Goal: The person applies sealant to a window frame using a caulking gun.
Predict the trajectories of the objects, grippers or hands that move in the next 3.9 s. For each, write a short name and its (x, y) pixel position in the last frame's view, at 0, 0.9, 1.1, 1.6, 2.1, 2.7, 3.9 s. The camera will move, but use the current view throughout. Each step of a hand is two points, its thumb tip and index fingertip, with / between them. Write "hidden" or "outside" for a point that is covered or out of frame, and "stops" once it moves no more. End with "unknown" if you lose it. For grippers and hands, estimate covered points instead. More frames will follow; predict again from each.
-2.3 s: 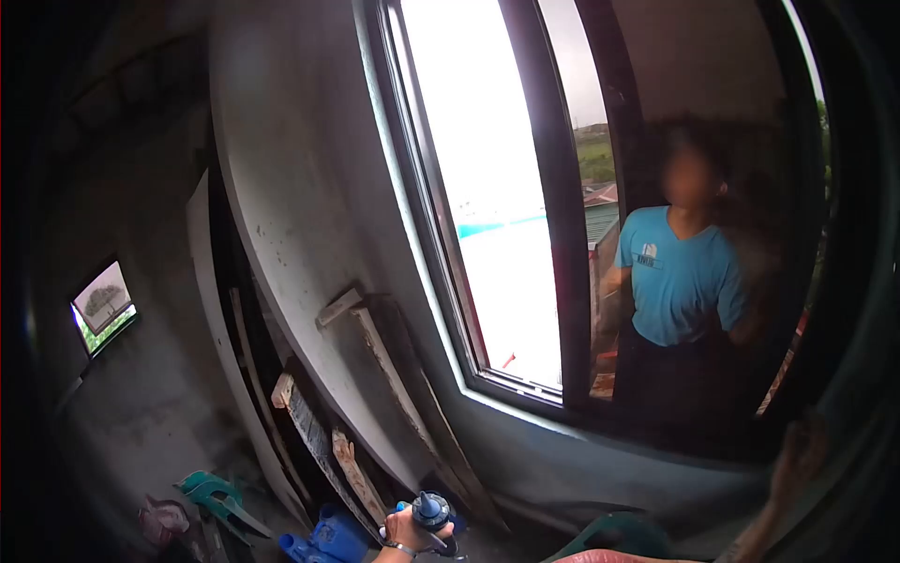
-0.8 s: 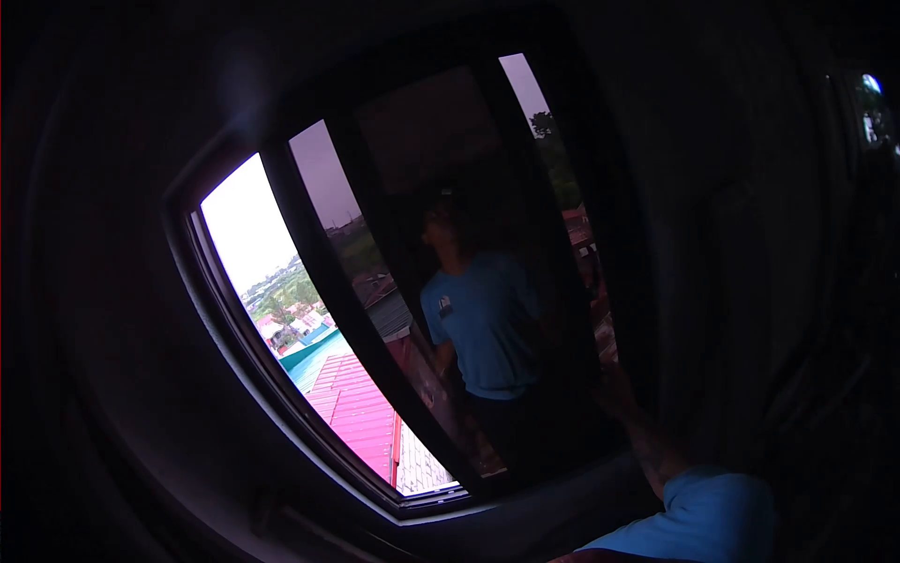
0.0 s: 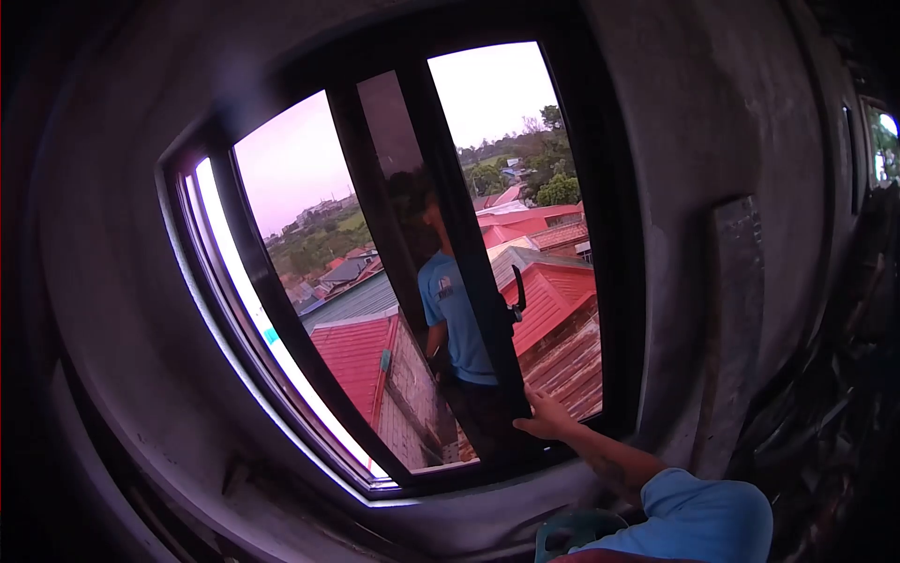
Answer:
blue caulking gun: hidden outside outside outside outside (499, 554) (656, 304)
black-framed sliding window sash: (368, 289) (363, 279) (369, 272) (398, 313) stops
left hand: (449, 508)/(426, 509) outside outside outside outside (527, 547)/(498, 550) (673, 235)/(650, 251)
right hand: (516, 422)/(530, 382) (508, 421)/(515, 379) (515, 404)/(515, 374) (518, 278)/(501, 265) (535, 358)/(523, 346) (532, 380)/(526, 351) (661, 433)/(662, 416)

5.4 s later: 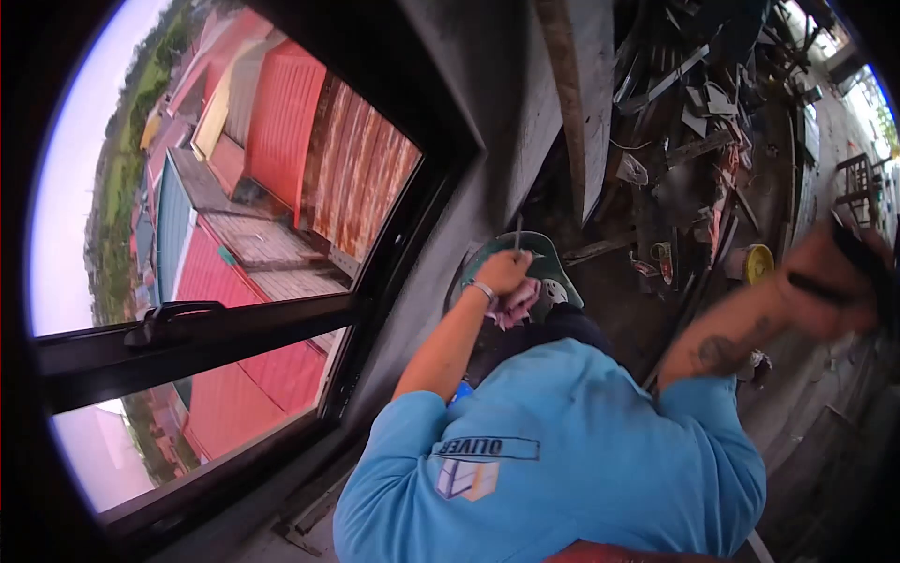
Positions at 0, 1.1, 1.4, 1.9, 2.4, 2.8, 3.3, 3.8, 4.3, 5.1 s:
blue caulking gun: (865, 260) (872, 345) hidden hidden hidden hidden hidden hidden hidden hidden
pink rag: (516, 301) (501, 237) (559, 242) hidden hidden hidden hidden hidden hidden hidden
left hand: (528, 254)/(521, 260) (502, 188)/(507, 173) (675, 35)/outside unknown

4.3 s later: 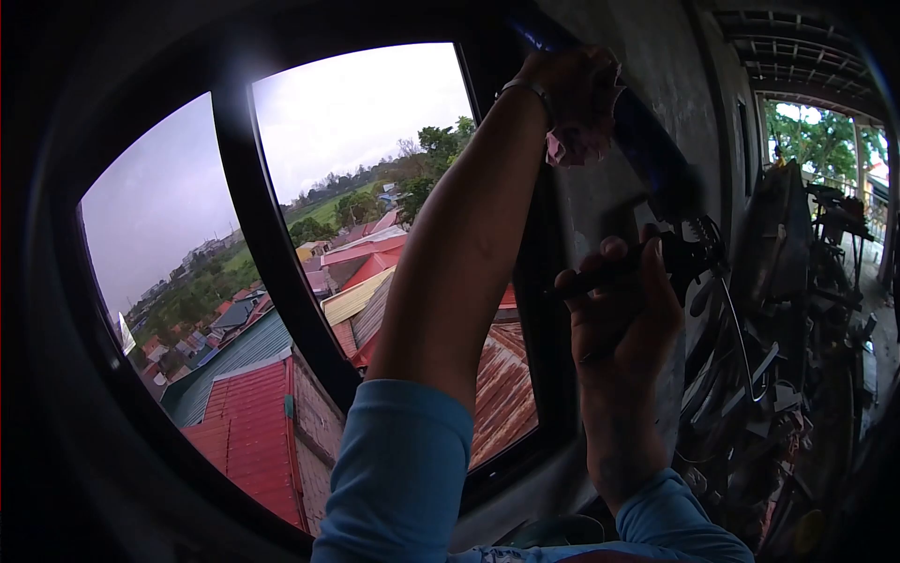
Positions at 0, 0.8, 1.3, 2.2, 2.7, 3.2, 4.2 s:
blue caulking gun: (650, 152) (630, 163) (587, 181) (629, 214) (643, 218) (626, 206) (600, 193)
pink rag: (581, 129) (552, 140) (492, 153) (466, 154) (478, 153) (461, 155) (434, 152)
left hand: (606, 65)/(609, 76) (566, 63)/(576, 67) (506, 61)/(521, 63) (463, 8)/(470, 45) (484, 9)/(492, 44) (460, 16)/(464, 44) (429, 8)/(436, 42)
right hand: (659, 247)/(641, 230) (629, 295)/(618, 274) (567, 369)/(573, 330) (595, 447)/(582, 408) (619, 445)/(630, 351) (622, 429)/(624, 345) (611, 401)/(604, 328)

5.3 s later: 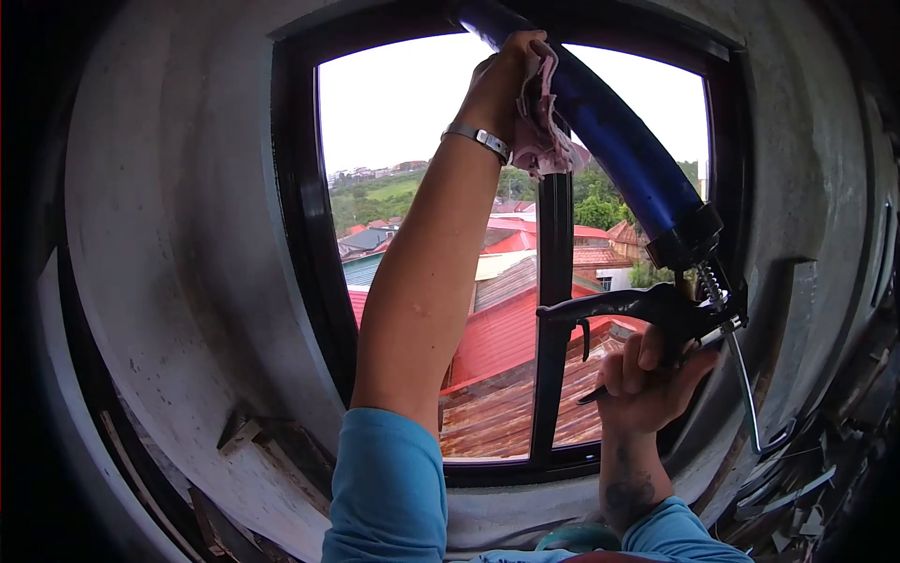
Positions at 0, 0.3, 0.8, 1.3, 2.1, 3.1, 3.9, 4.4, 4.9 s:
blue caulking gun: (640, 169) (604, 179) (588, 184) (525, 199) (398, 179) (205, 214) (200, 213) (280, 186) (407, 168)
pink rag: (541, 124) (516, 130) (501, 135) (443, 144) (328, 163) (265, 174) (270, 164) (348, 143) (455, 122)
left hand: (532, 24)/(543, 40) (511, 40)/(520, 57) (503, 40)/(507, 60) (449, 55)/(456, 74) (297, 77)/(316, 92) (214, 116)/(256, 99) (224, 146)/(270, 129) (254, 131)/(312, 113) (333, 97)/(411, 84)
right hand: (714, 354)/(671, 330) (642, 335)/(606, 355) (618, 340)/(580, 365) (546, 345)/(515, 367) (437, 296)/(437, 317) (274, 373)/(262, 302) (281, 370)/(266, 316) (377, 375)/(378, 312) (534, 374)/(551, 316)

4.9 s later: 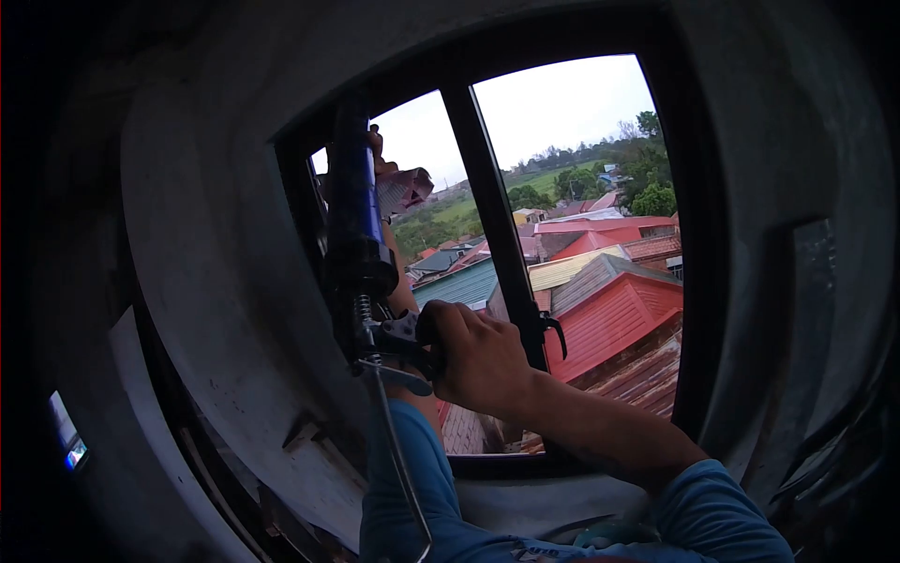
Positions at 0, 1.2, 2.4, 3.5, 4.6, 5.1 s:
blue caulking gun: (356, 239) (568, 157) (789, 196) hidden (754, 512) (754, 483)
pink rag: (401, 190) (562, 132) (673, 207) (659, 492) (674, 475) (647, 507)
left hand: (322, 194)/(362, 177) (447, 74)/(504, 60) (647, 109)/(669, 125) (649, 476)/(660, 473) (670, 456)/(684, 458) (673, 487)/(673, 497)
right hand: (434, 349)/(432, 312) (637, 310)/(658, 219) (811, 388)/(800, 378) unknown

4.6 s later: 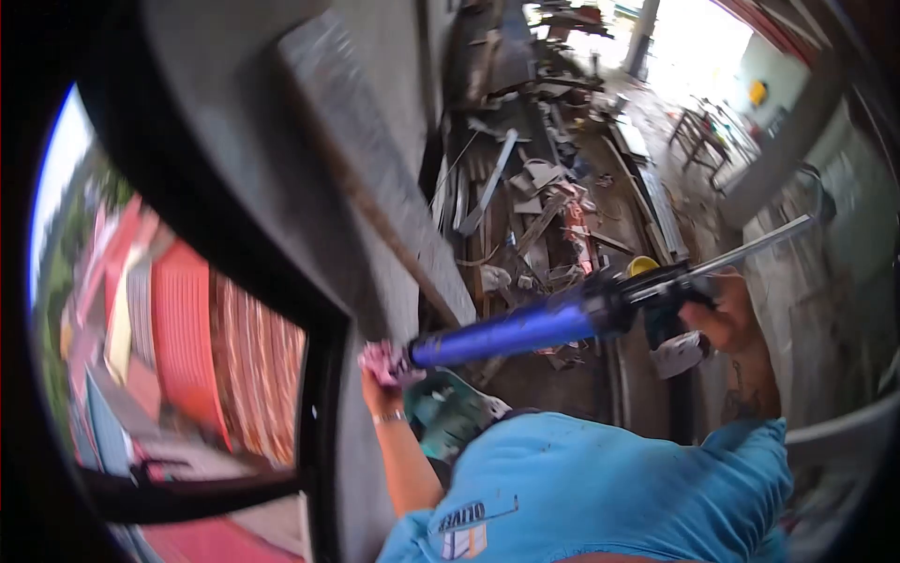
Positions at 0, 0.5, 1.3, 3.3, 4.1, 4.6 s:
blue caulking gun: (555, 321) (548, 324) (410, 282) outside outside outside
pink rag: (388, 363) (421, 408) (357, 431) hidden (151, 21) hidden
left hand: (362, 361)/(371, 345) (409, 374)/(420, 375) (346, 389)/(317, 296) unknown
right hand: (683, 314)/(672, 291) (674, 343)/(665, 316) (616, 334)/(604, 372) (595, 23)/outside (577, 99)/(526, 98) (551, 114)/(515, 99)

